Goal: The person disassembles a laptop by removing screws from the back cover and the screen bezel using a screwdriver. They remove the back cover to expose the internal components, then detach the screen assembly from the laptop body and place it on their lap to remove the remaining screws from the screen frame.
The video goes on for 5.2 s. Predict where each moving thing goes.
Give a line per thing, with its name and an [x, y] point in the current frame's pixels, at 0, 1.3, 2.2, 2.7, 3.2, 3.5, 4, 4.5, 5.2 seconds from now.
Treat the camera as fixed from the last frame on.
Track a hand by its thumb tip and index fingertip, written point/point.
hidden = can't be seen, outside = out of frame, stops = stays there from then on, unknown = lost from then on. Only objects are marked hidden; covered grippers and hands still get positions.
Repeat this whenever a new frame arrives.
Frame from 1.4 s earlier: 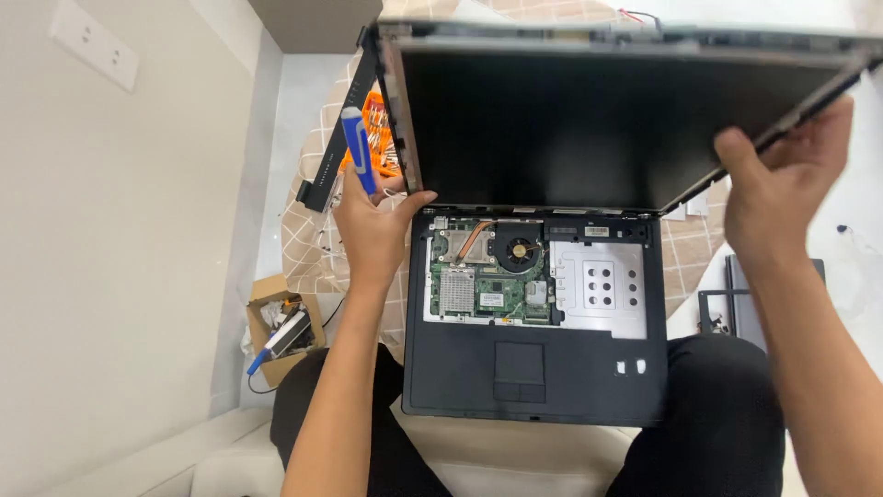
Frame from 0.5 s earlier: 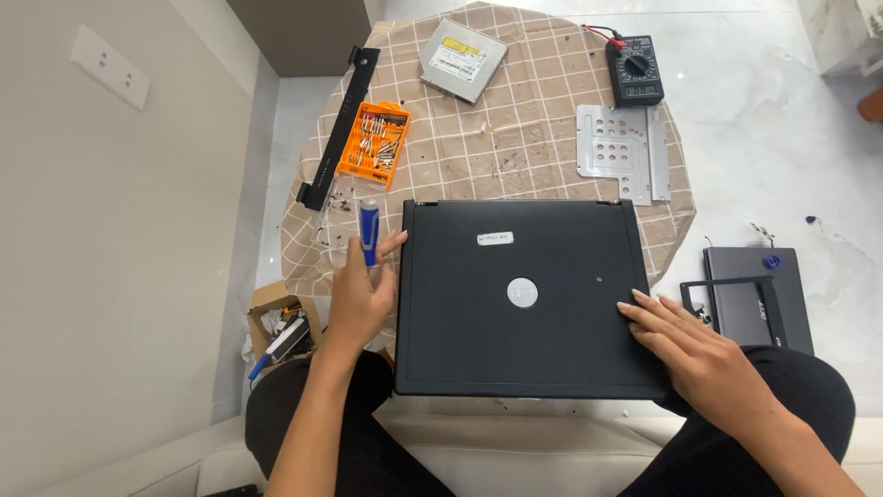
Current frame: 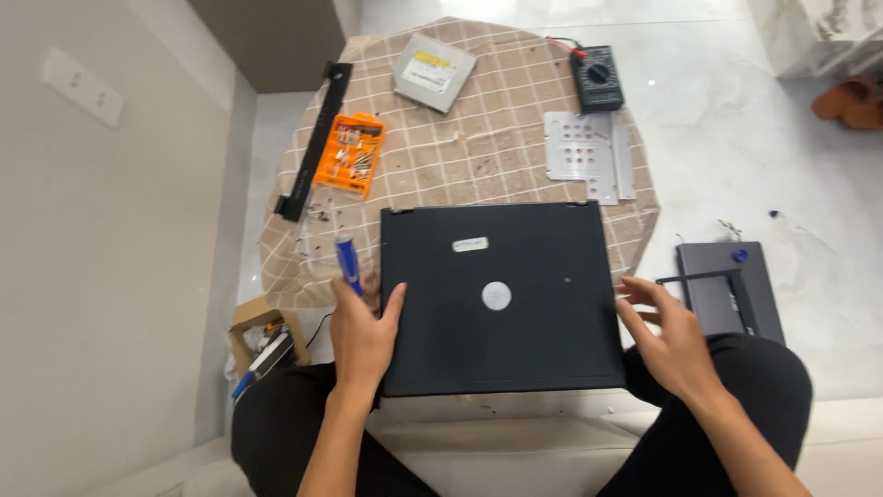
black laptop: [499, 301] [494, 261] [533, 246] [514, 251] [529, 233] [460, 262] [472, 287] [458, 293] [467, 305]
blue-handled screwdriver: [350, 269] [281, 298] [220, 322] [267, 251] [265, 229] [320, 130] [289, 184] [260, 206] [253, 276]
black laptop lid cover: [497, 295] [497, 292] [533, 267] [500, 286] [574, 259] [451, 300] [466, 313] [457, 312] [461, 319]
left hand: [402, 286]/[364, 284] [387, 301]/[324, 269] [359, 340]/[280, 317] [365, 290]/[308, 241] [351, 277]/[309, 236] [352, 277]/[323, 231] [333, 285]/[330, 257] [341, 288]/[333, 262] [303, 300]/[352, 285]
right hand: [617, 304]/[619, 283] [604, 293]/[620, 256] [600, 266]/[607, 249] [608, 286]/[620, 230] [189, 268]/[241, 244] [274, 107]/[305, 100] [231, 212]/[273, 171] [212, 238]/[248, 201] [277, 293]/[273, 312]

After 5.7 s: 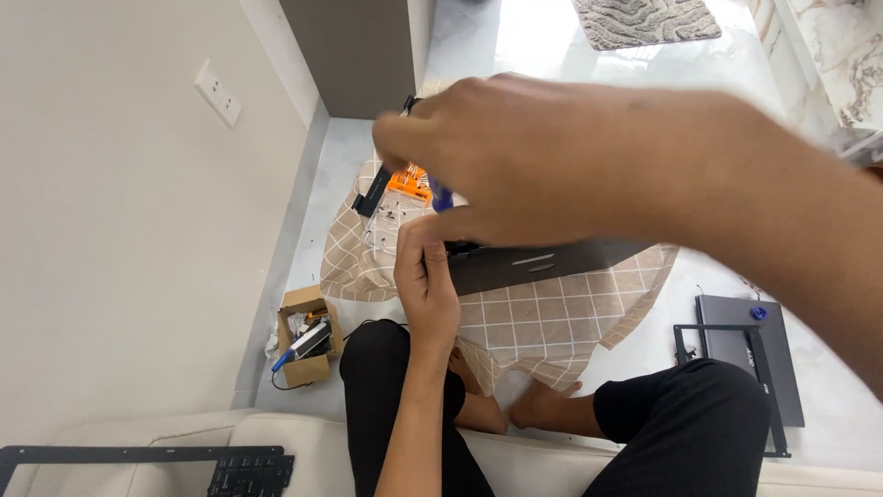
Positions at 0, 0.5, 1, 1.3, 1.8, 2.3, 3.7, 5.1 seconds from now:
black laptop: [545, 257] [526, 256] [542, 252] [541, 252] [542, 254] [541, 253] [544, 254] [540, 242]
blue-handled screwdriver: [440, 195] [448, 207] [444, 209] [448, 210] [447, 197] [450, 205] [442, 189] [444, 93]
left hand: [432, 235]/[453, 225] [421, 237]/[451, 230] [417, 237]/[453, 234] [419, 237]/[451, 231] [422, 236]/[449, 229] [419, 238]/[451, 233] [422, 236]/[452, 234] [433, 247]/[439, 246]
right hand: [406, 243]/[417, 173] [452, 158]/[498, 170] [445, 195]/[459, 171] [429, 193]/[479, 153] [425, 247]/[409, 175] [492, 156]/[505, 180] [447, 226]/[413, 176] [430, 109]/[435, 106]

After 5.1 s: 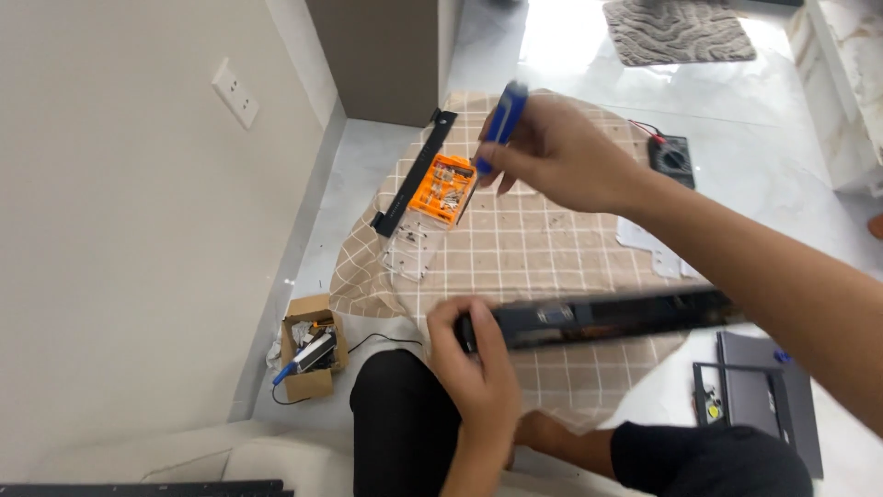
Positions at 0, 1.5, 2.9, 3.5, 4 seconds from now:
black laptop: [600, 318] [549, 273] [540, 259] [612, 278] [658, 278]
blue-handled screwdriver: [498, 135] [451, 194] [435, 224] [819, 160] [869, 309]
black laptop lid cover: hidden hidden hidden [618, 294] [660, 305]
left hand: [473, 311]/[479, 306] [471, 304]/[484, 310] [469, 288]/[480, 296] [444, 280]/[457, 283] [660, 255]/[629, 213]
right hand: [481, 152]/[485, 148] [445, 207]/[440, 201] [427, 235]/[436, 232] [744, 188]/[731, 169] [804, 314]/[805, 258]

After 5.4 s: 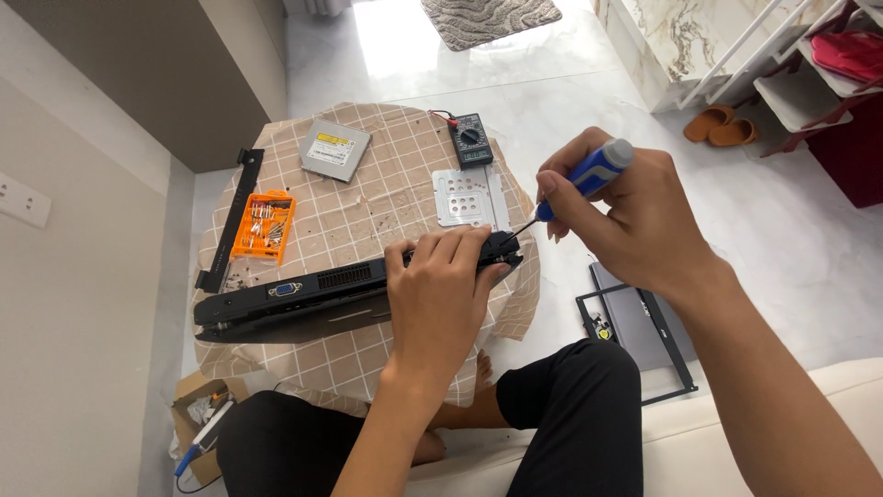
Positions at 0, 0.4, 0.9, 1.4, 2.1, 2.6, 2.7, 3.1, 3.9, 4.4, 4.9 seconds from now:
black laptop: [356, 293] [357, 295] [348, 301] [346, 306] [345, 305] [345, 307] [344, 311] [344, 307] stops
blue-handled screwdriver: [577, 184] [554, 173] [511, 210] [516, 210] [513, 216] [506, 212] [505, 215] [512, 212] [513, 196] [511, 201] [533, 197]
left hand: [503, 267]/[488, 231] [503, 268]/[488, 233] [499, 273]/[481, 239] [497, 276]/[481, 243] [496, 273]/[485, 242] [497, 277]/[488, 239] [510, 259]/[496, 231] [505, 244]/[497, 244] [526, 251]/[501, 250] [524, 249]/[497, 265] [520, 251]/[510, 254]
right hand: [542, 177]/[546, 190] [517, 206]/[558, 127] [505, 205]/[520, 197] [522, 245]/[495, 197] [529, 243]/[484, 217] [455, 210]/[544, 161] [498, 205]/[509, 186] [471, 216]/[536, 155] [498, 213]/[505, 176] [480, 231]/[503, 181] [501, 216]/[495, 170]

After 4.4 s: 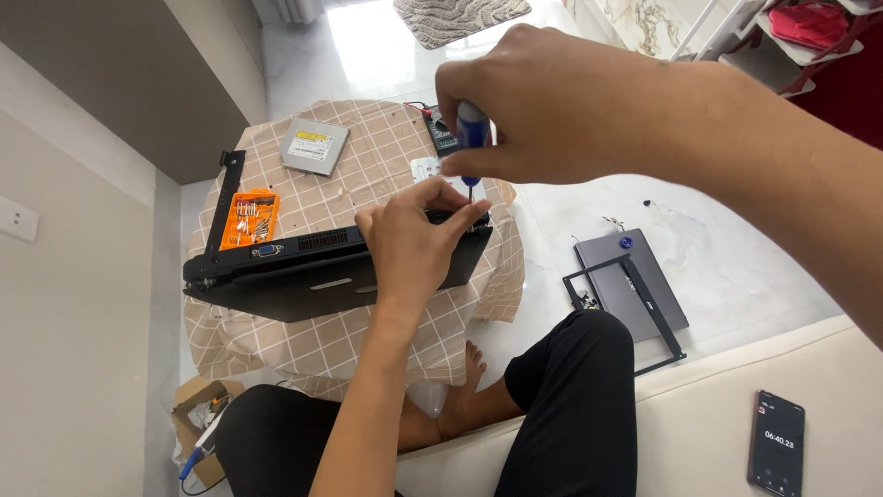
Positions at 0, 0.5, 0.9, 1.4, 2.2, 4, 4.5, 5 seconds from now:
black laptop: [339, 264] [337, 264] [336, 263] [336, 262] [339, 267] [395, 277] [375, 269] [387, 270]
blue-handled screwdriver: [472, 146] [489, 139] [515, 121] [541, 242] [543, 253] [328, 139] [523, 277] [500, 283]
black laptop lid cover: [338, 287] [337, 287] [337, 288] [335, 286] [337, 291] hidden [353, 294] [387, 287]
left hand: [492, 199]/[470, 218] [489, 200]/[481, 206] [476, 219]/[472, 204] [470, 240]/[467, 201] [473, 243]/[457, 205] [438, 203]/[439, 199] [450, 232]/[433, 205] [277, 336]/[220, 297]
right hand: [445, 174]/[464, 130] [463, 158]/[455, 117] [488, 124]/[485, 81] [482, 209]/[482, 212] [483, 212]/[480, 211] [286, 122]/[269, 122] [491, 273]/[494, 235] [468, 258]/[463, 218]

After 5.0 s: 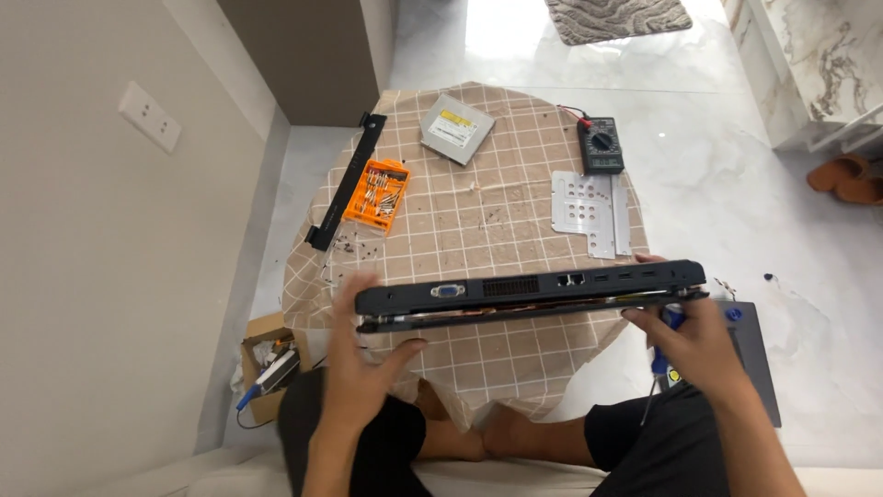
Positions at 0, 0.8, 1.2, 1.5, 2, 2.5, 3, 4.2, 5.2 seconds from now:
black laptop: [531, 294] [502, 314] [504, 310] [507, 313] stops
blue-handled screwdriver: [662, 352] [640, 376] [617, 352] [620, 361] hidden hidden hidden hidden hidden
black laptop lid cover: [531, 315] [500, 312] [504, 307] [506, 311] [505, 317] [505, 317] [505, 320] [490, 153] [507, 122]
left hand: [423, 339]/[375, 280] [430, 271]/[392, 265] [430, 286]/[398, 280] [432, 292]/[400, 283] [448, 413]/[401, 336] [450, 411]/[396, 349] [451, 415]/[396, 351] [439, 377]/[401, 335] [395, 154]/[404, 167]
right hand: [629, 311]/[634, 264] [591, 287]/[595, 295] [582, 278]/[596, 271] [580, 292]/[603, 270] [533, 410]/[526, 342] [527, 409]/[522, 359] [527, 403]/[519, 363] [526, 75]/[553, 85] unknown

